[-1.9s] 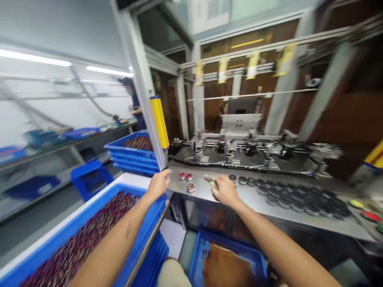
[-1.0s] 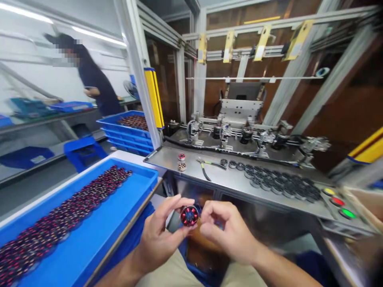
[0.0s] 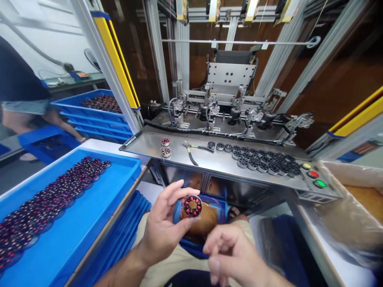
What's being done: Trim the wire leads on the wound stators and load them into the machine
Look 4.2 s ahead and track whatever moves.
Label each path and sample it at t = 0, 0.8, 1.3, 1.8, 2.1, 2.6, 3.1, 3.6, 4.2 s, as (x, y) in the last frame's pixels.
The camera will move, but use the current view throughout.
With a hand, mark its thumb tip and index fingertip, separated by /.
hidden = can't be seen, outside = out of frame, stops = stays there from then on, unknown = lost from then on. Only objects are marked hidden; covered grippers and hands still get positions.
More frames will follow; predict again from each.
round stator with red wire windings: (192, 206) (202, 228) (204, 226) (210, 226) (203, 219) (205, 230) (206, 236) (200, 232) (200, 235)
left hand: (195, 218)/(181, 185) (203, 245)/(195, 204) (202, 243)/(204, 214) (214, 237)/(208, 208) (211, 232)/(208, 208) (208, 239)/(205, 215) (211, 248)/(212, 230) (207, 236)/(206, 230) (209, 240)/(211, 234)
right hand: (208, 260)/(204, 245) (240, 262)/(238, 238) (225, 225)/(226, 238) (219, 236)/(222, 231) (217, 223)/(218, 234) (220, 222)/(221, 231) (225, 226)/(224, 229) (213, 236)/(215, 244) (234, 242)/(226, 231)

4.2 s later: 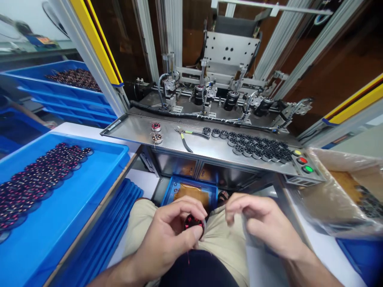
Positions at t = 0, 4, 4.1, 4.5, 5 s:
round stator with red wire windings: (194, 226) (201, 250) (202, 233) (198, 243) (204, 237)
left hand: (204, 229)/(206, 224) (187, 249)/(210, 240) (194, 268)/(202, 225) (184, 215)/(206, 224) (184, 201)/(207, 220)

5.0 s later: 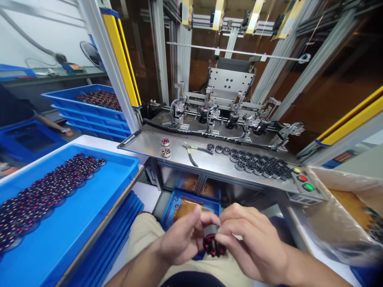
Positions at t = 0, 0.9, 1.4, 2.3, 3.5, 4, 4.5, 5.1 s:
round stator with red wire windings: (214, 240) (210, 219) (203, 211) (224, 222) (201, 229) (202, 228) (195, 216) (191, 223)
left hand: (196, 209)/(214, 227) (205, 240)/(212, 213) (201, 227)/(198, 205) (216, 249)/(210, 194) (201, 245)/(206, 215) (207, 251)/(208, 215) (201, 234)/(197, 204) (194, 234)/(196, 210)
right hand: (224, 236)/(221, 240) (223, 213)/(223, 222) (214, 216)/(218, 232) (219, 242)/(222, 217) (218, 222)/(224, 231) (227, 245)/(219, 246) (208, 245)/(214, 229) (213, 240)/(219, 245)

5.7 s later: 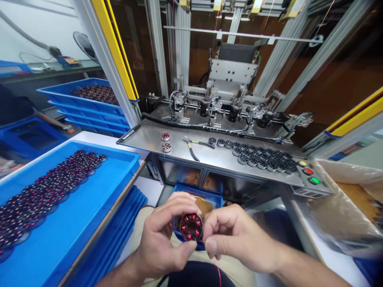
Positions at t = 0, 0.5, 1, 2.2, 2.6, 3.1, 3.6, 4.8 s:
round stator with red wire windings: (191, 227) (188, 226) (203, 229) (207, 220) (207, 221) (201, 227) (195, 234) (217, 233)
left hand: (198, 244)/(197, 214) (193, 234)/(195, 209) (206, 245)/(209, 220) (199, 236)/(202, 207) (196, 236)/(202, 223) (188, 268)/(209, 229) (171, 270)/(161, 246) (212, 235)/(221, 227)
right hand: (205, 252)/(207, 246) (220, 244)/(216, 240) (216, 245)/(210, 244) (223, 216)/(218, 227) (225, 219)/(221, 228) unknown

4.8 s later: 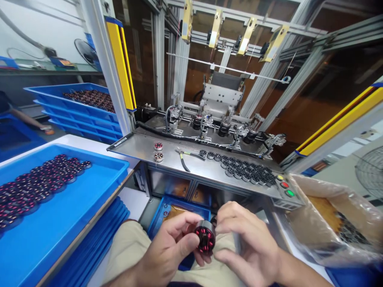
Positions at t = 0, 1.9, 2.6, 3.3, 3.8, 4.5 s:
round stator with red wire windings: (204, 237) (200, 235) (199, 228) (200, 212) (202, 227) (200, 228)
left hand: (200, 238)/(208, 232) (190, 252)/(204, 230) (205, 247)/(194, 229) (203, 220)/(196, 200) (199, 240)/(203, 214) (193, 235)/(206, 218)
right hand: (220, 252)/(215, 237) (214, 236)/(210, 237) (213, 234)/(208, 236) (206, 231)/(204, 240) (218, 230)/(217, 227) (212, 251)/(219, 224)

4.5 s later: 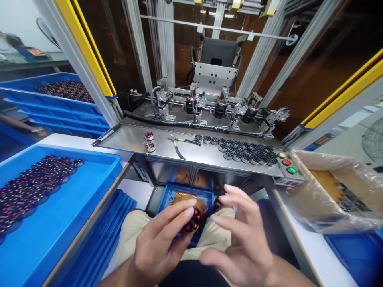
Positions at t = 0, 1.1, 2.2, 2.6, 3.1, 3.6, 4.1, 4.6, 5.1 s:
round stator with red wire windings: (191, 220) (190, 219) (185, 226) (183, 235) (187, 232) (183, 230) (191, 227) (187, 238) (183, 251)
left hand: (187, 226)/(196, 211) (192, 233)/(191, 205) (185, 236)/(184, 214) (193, 254)/(189, 216) (193, 252)/(194, 215) (195, 245)/(179, 210) (179, 264)/(184, 208) outside/(169, 238) outside/(153, 231)
right hand: (204, 244)/(211, 216) (210, 228)/(206, 232) (200, 254)/(200, 263) (208, 246)/(202, 226) (199, 245)/(194, 248) (204, 242)/(197, 244) (208, 231)/(204, 239) unknown

